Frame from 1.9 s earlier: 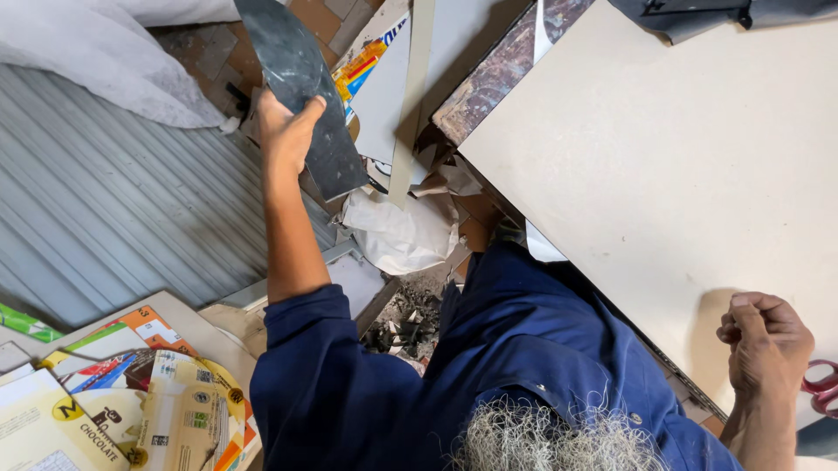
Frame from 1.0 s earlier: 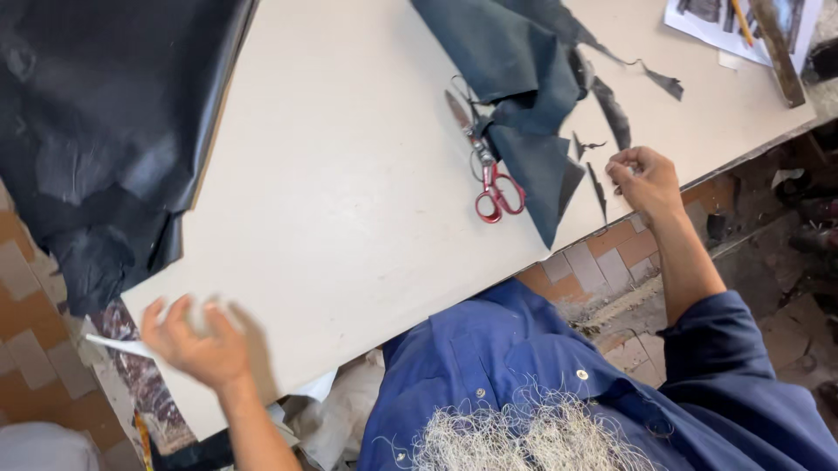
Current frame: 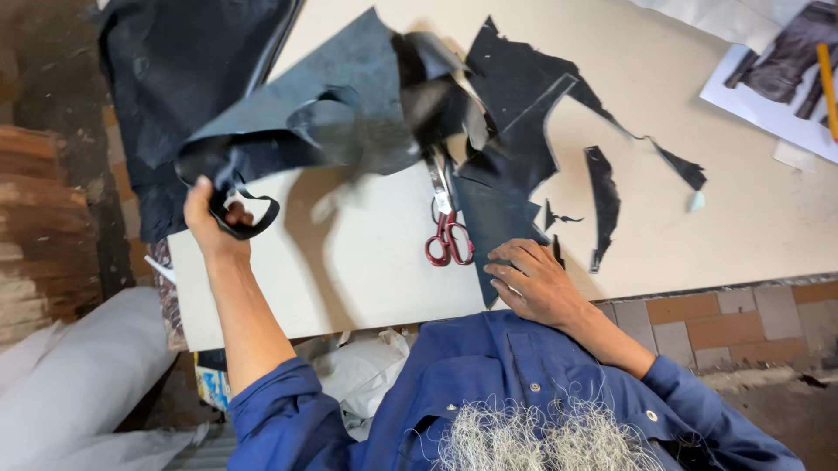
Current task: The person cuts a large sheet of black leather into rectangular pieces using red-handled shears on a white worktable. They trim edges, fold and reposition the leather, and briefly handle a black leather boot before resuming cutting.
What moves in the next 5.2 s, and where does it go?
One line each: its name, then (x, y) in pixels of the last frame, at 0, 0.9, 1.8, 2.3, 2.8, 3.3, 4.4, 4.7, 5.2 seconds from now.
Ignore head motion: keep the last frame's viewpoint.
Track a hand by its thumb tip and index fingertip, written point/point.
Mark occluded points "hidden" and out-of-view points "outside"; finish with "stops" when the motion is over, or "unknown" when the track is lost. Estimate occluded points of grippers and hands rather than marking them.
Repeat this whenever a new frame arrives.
red-handled shears: (445, 209) (517, 147) (583, 148) stops
large irregular black leather piece: (334, 111) (368, 160) (398, 171) (404, 186) (395, 192) (352, 185) stops
dark leather pattern panel with orange marking: (498, 216) (613, 164) (638, 172) (638, 178) (523, 208) (420, 234) (429, 206) stops
left hand: (207, 176)/(226, 180) (257, 166)/(252, 154) (282, 281)/(264, 253) (297, 303)/(286, 290) (306, 288)/(299, 278) (360, 259)/(362, 249) (406, 254)/(405, 262) stops
right hand: (498, 282)/(492, 268) (523, 200)/(527, 184) (539, 216)/(553, 211) (654, 176)/(664, 171) unknown

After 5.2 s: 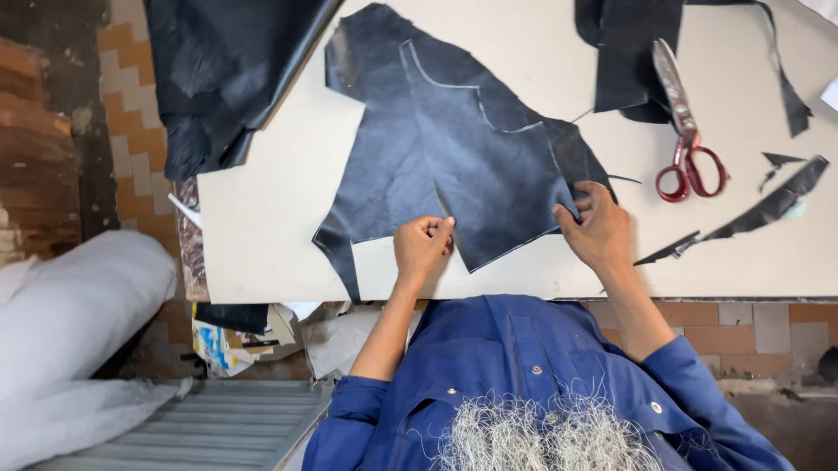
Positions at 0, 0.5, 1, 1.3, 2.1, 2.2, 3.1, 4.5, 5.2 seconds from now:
dark leather pattern panel with orange marking: (487, 177) (485, 155) (440, 173) (436, 185) (436, 184) (435, 182) (429, 180) (443, 126) (454, 132)
left hand: (452, 219)/(447, 227) (511, 214)/(510, 169) (397, 170)/(375, 118) (380, 193)/(355, 159) (363, 181)/(353, 173) (363, 180)/(353, 174) (352, 171)/(351, 173) stops
right hand: (558, 209)/(579, 187) (573, 207)/(564, 180) (535, 216)/(524, 185) (518, 236)/(518, 206) (543, 221)/(550, 199) (545, 224)/(554, 206) (480, 232)/(466, 217) (436, 121)/(425, 90) (448, 164)/(444, 127)

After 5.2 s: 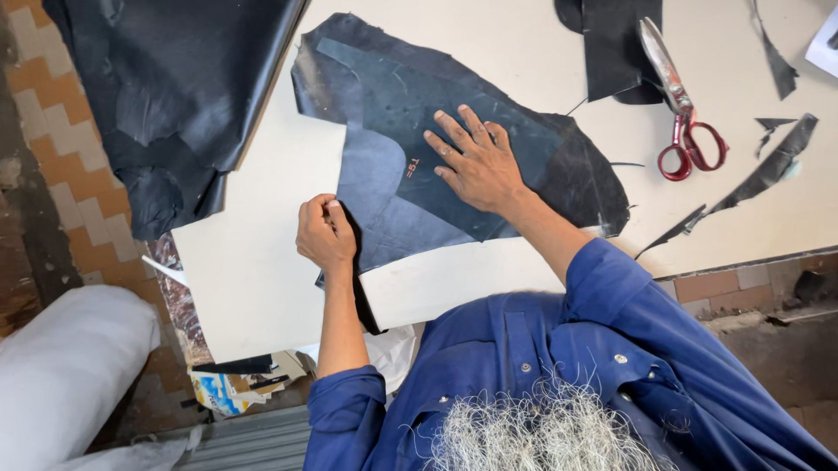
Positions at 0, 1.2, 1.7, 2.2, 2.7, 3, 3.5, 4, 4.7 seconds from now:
dark leather pattern panel with orange marking: (439, 137) (425, 193) (423, 195) (430, 192) (431, 193) (428, 193) (427, 193) (429, 193) (447, 190)
left hand: (332, 199)/(334, 196) (337, 270)/(317, 258) (353, 222)/(341, 202) (370, 222)/(352, 199) (371, 225)/(355, 198) (368, 223)/(357, 198) (366, 221)/(354, 197) (366, 221)/(354, 197) (458, 191)/(435, 176)
right hand: (437, 171)/(427, 134) (456, 225)/(457, 181) (553, 202)/(546, 191) (601, 216)/(600, 204) (592, 218)/(595, 203) (593, 215)/(596, 202) (592, 218)/(594, 204) (591, 219)/(592, 204) (672, 160)/(694, 136)

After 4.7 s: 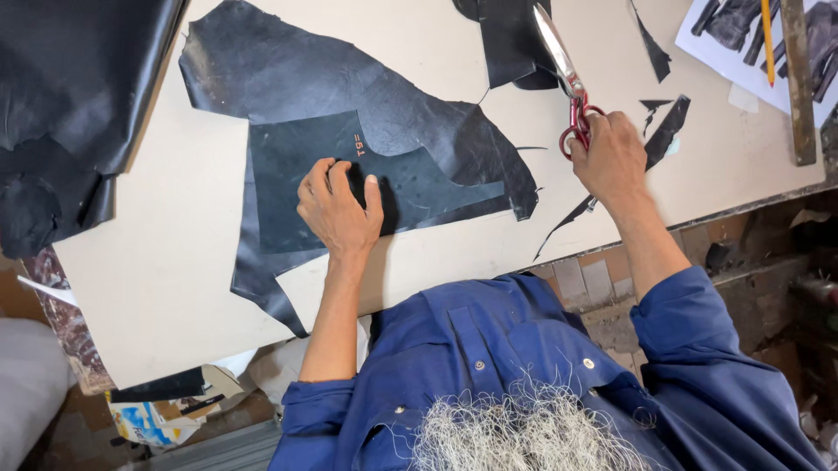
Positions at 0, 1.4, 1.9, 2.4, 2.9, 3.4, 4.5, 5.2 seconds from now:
red-handled shears: (574, 92) (515, 254) (527, 318) (488, 255) (449, 178) stops
dark leather pattern panel with orange marking: (347, 177) (346, 177) (353, 193) (382, 193) (397, 199) stops
black leather jacket: hidden (753, 293) (753, 293) (753, 293) (753, 293) (754, 286) (652, 318) (586, 311)
left hand: (371, 181)/(346, 166) (399, 184)/(374, 170) (393, 182)/(370, 177) (380, 176)/(359, 173) (375, 161)/(359, 159) (702, 254)/(700, 248) (669, 255)/(645, 278) (606, 297)/(632, 286)
right hand: (573, 142)/(589, 119) (495, 290)/(510, 306) (515, 358)/(536, 362) (476, 304)/(492, 304) (496, 293)/(490, 263) (646, 350)/(602, 352) (644, 402)/(607, 386) (581, 397)/(547, 387)

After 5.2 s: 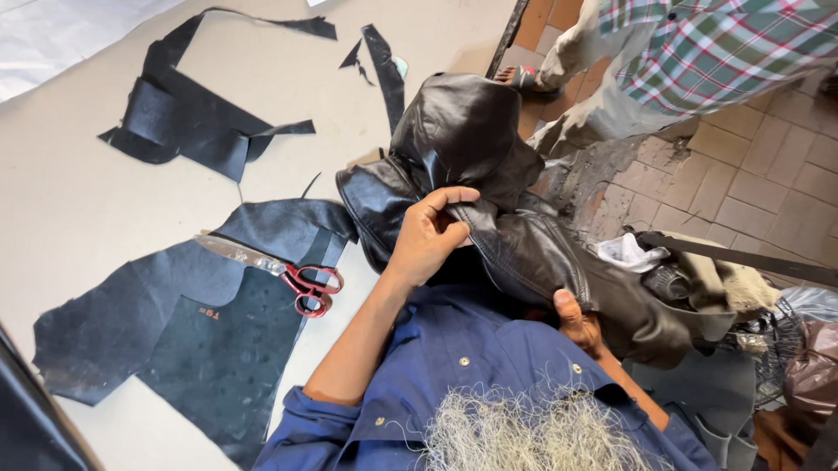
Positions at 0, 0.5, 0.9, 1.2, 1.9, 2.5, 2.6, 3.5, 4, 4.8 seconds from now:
black leather jacket: (498, 222) (494, 214) (492, 212) (480, 202) (463, 178) (457, 173) (457, 175) (454, 173) stops
left hand: (466, 224)/(477, 193) (479, 218)/(476, 184) (465, 195)/(479, 180) (482, 212)/(478, 177) (494, 213)/(485, 179) stops
right hand: (560, 288)/(536, 302) (557, 283)/(535, 300) (561, 281)/(538, 290) (557, 285)/(534, 304) (505, 206)/(503, 199) (514, 215)/(513, 208) (512, 217)/(515, 209) (525, 201)/(524, 200) (513, 217)/(515, 211) (526, 194)/(529, 200)

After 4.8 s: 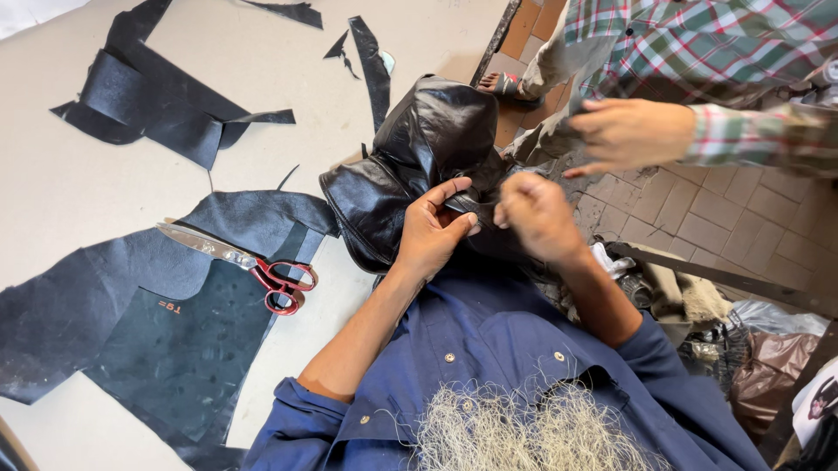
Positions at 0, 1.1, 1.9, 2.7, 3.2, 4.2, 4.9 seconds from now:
red-handled shears: (249, 262) (241, 257) (280, 272) (506, 229) (508, 232) (524, 240) (522, 240)
black leather jacket: (432, 173) (449, 185) (450, 181) (445, 179) stops
left hand: (476, 218)/(471, 181) (462, 208)/(447, 167) stops
right hand: (507, 199)/(509, 205) (352, 258)/(347, 247) (367, 332)/(352, 319) (507, 274)/(548, 262) (511, 270)/(550, 263) (529, 272)/(566, 274) (529, 269)/(563, 276)

